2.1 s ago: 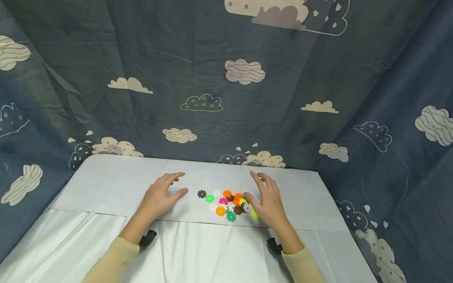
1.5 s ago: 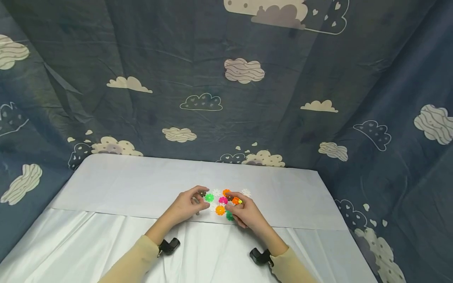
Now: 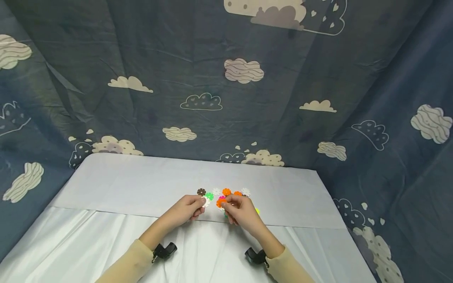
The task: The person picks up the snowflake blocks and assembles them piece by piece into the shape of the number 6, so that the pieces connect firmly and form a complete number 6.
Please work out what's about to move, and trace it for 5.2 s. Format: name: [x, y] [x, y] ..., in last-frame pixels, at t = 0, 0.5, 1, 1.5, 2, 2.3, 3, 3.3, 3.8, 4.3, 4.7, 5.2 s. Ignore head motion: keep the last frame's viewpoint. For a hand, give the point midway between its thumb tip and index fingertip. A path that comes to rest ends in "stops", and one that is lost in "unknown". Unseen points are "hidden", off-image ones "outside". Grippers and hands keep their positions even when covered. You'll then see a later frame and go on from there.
white snowflake block: [207, 202] [211, 205] [212, 206] [212, 208] [214, 209] [213, 210] hidden hidden hidden hidden hidden hidden
orange snowflake block: [222, 202] [220, 202] [219, 204] [217, 206] [218, 205] [218, 206] [214, 204] [212, 202] [213, 204] [215, 203] stops
dark green snowflake block: [228, 214] [228, 214] [228, 214] [228, 214] [228, 214] [228, 214] [228, 214] [229, 213] [229, 206] [226, 204] [225, 204] [222, 207]
left hand: [212, 205] [214, 208] [215, 207] [215, 208] [220, 211] [225, 206] [219, 203] [218, 202] [219, 204] [221, 204] stops
right hand: [227, 205] [226, 205] [225, 206] [223, 208] [227, 204] [226, 207] [235, 210] [236, 215] [236, 207] [234, 206] [232, 207] [227, 208]

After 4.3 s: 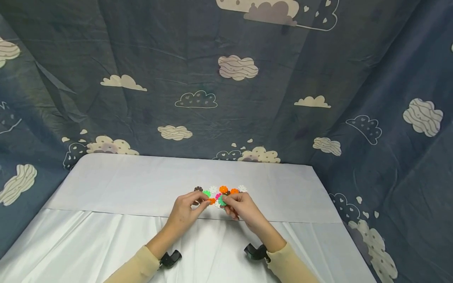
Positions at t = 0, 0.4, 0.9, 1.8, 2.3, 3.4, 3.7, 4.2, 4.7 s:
white snowflake block: hidden hidden hidden [207, 213] [203, 218] [201, 216] [201, 216] [204, 221] [205, 223]
orange snowflake block: [212, 200] [213, 203] [213, 204] [211, 207] [205, 211] [202, 208] [203, 209] [205, 212] [207, 213]
dark green snowflake block: [222, 201] [221, 202] [218, 204] [217, 201] [209, 203] [205, 201] [206, 202] [209, 204] [211, 206]
neon yellow snowflake block: [253, 208] [253, 208] [253, 208] hidden hidden [253, 207] [245, 198] [226, 199] [220, 202]
right hand: [231, 204] [229, 204] [224, 206] [226, 204] [232, 199] [260, 207] [252, 199] [232, 200] [226, 203]

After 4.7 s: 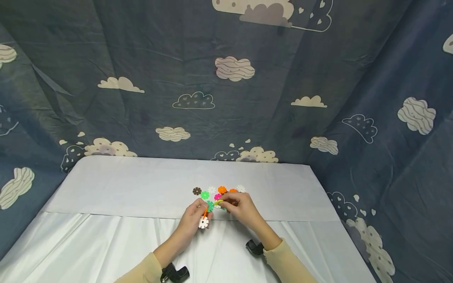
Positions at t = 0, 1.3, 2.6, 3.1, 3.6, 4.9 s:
white snowflake block: [204, 223] [205, 228] [207, 225] [205, 227] [205, 229] [206, 233]
neon yellow snowflake block: [219, 202] [217, 208] [209, 201] [210, 202] [210, 204] [213, 209]
white snowflake block: [241, 204] [241, 204] [241, 204] [241, 204] [236, 196] [217, 206]
right hand: [225, 203] [223, 209] [248, 197] [250, 203] [245, 198] [227, 206]

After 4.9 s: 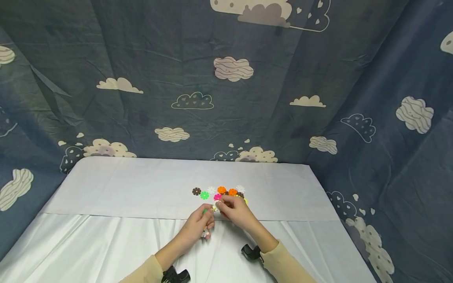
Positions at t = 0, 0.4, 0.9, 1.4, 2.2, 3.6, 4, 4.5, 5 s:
white snowflake block: [205, 233] [205, 230] [204, 230] [203, 230] [199, 231] [200, 234] [201, 233] [199, 231] [196, 234]
dark green snowflake block: [205, 212] [204, 212] [204, 215] [197, 211] [194, 211] [196, 212] [197, 213] [199, 215] [197, 218]
neon yellow snowflake block: [212, 209] [211, 206] hidden hidden [199, 207] [201, 209] [202, 209] hidden hidden
white snowflake block: [217, 206] [215, 204] [211, 201] [208, 200] [205, 201] [207, 204] [207, 203] [204, 201] [201, 203]
brown snowflake block: hidden hidden [241, 203] [241, 203] [238, 196] [215, 204] [214, 203] [210, 199] [209, 200]
left hand: [222, 209] [221, 204] [216, 204] [215, 199] [216, 200] [220, 201] [218, 199] [212, 196] [211, 199]
right hand: [226, 206] [226, 202] [252, 185] [249, 198] [241, 199] [221, 205] [222, 203] [237, 189] [240, 199]

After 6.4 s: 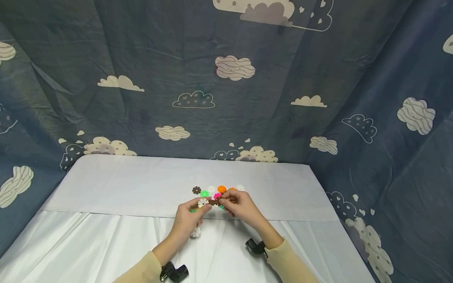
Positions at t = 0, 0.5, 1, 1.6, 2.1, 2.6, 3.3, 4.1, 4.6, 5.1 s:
white snowflake block: [195, 233] [197, 235] [200, 225] [214, 216] [218, 221] [224, 225] [225, 228] [226, 233] [225, 244] [222, 250]
orange snowflake block: hidden hidden [194, 220] [207, 216] [211, 221] [217, 225] [218, 228] [219, 232] [217, 240] [215, 245]
dark green snowflake block: [193, 211] [193, 212] [193, 214] [199, 214] [203, 220] [210, 224] [210, 226] [211, 230] [209, 236] [208, 239]
neon yellow snowflake block: hidden hidden hidden [195, 209] [199, 216] [205, 219] [206, 221] [207, 225] [207, 229] [206, 232]
white snowflake block: [203, 203] [204, 206] [189, 197] [195, 203] [198, 210] [202, 214] [203, 215] [203, 218] [205, 221] [204, 224]
brown snowflake block: [211, 202] [210, 205] [195, 192] [195, 196] [200, 200] [202, 206] [204, 208] [205, 210] stops
brown snowflake block: [218, 203] [216, 204] [201, 188] [196, 188] [198, 195] [203, 199] [206, 200] [208, 203] [210, 206] [211, 208]
neon yellow snowflake block: [238, 198] [238, 198] [238, 198] [238, 198] [238, 198] [238, 198] [238, 198] [228, 198] [219, 203] [216, 205]
left hand: [219, 201] [220, 203] [204, 189] [202, 191] [206, 194] [210, 197] [212, 198] [214, 202] [218, 205] [219, 207]
right hand: [227, 202] [227, 204] [213, 213] [221, 213] [226, 218] [237, 203] [248, 194] [237, 199] [228, 202] [224, 205]

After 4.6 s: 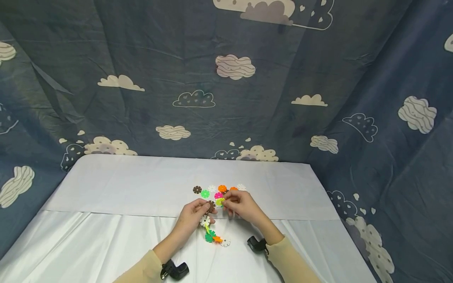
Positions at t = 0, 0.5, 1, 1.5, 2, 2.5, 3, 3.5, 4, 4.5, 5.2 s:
white snowflake block: [226, 243] [223, 250] [230, 231] [227, 231] [225, 236] [226, 235] [227, 236] [227, 236] [227, 237] [225, 237] [223, 235]
orange snowflake block: [218, 240] [216, 244] [222, 232] [219, 230] [218, 234] [217, 234] [218, 234] [219, 235] [219, 235] [217, 236] [215, 234]
neon yellow snowflake block: [220, 202] [216, 205] [209, 198] [206, 197] [208, 199] [210, 201] [213, 204] [214, 206] [212, 205] [210, 201] [207, 200]
brown snowflake block: [242, 195] [242, 195] [242, 195] [242, 195] [242, 196] [241, 194] [226, 198] [220, 202] [217, 201] [214, 197] [212, 196]
left hand: [218, 205] [219, 207] [213, 201] [213, 197] [216, 199] [219, 200] [222, 203] [223, 204] [222, 203] [217, 199] [217, 197]
right hand: [229, 202] [224, 204] [228, 196] [252, 181] [250, 194] [248, 195] [233, 199] [227, 202] [224, 202] [237, 189] [250, 197]

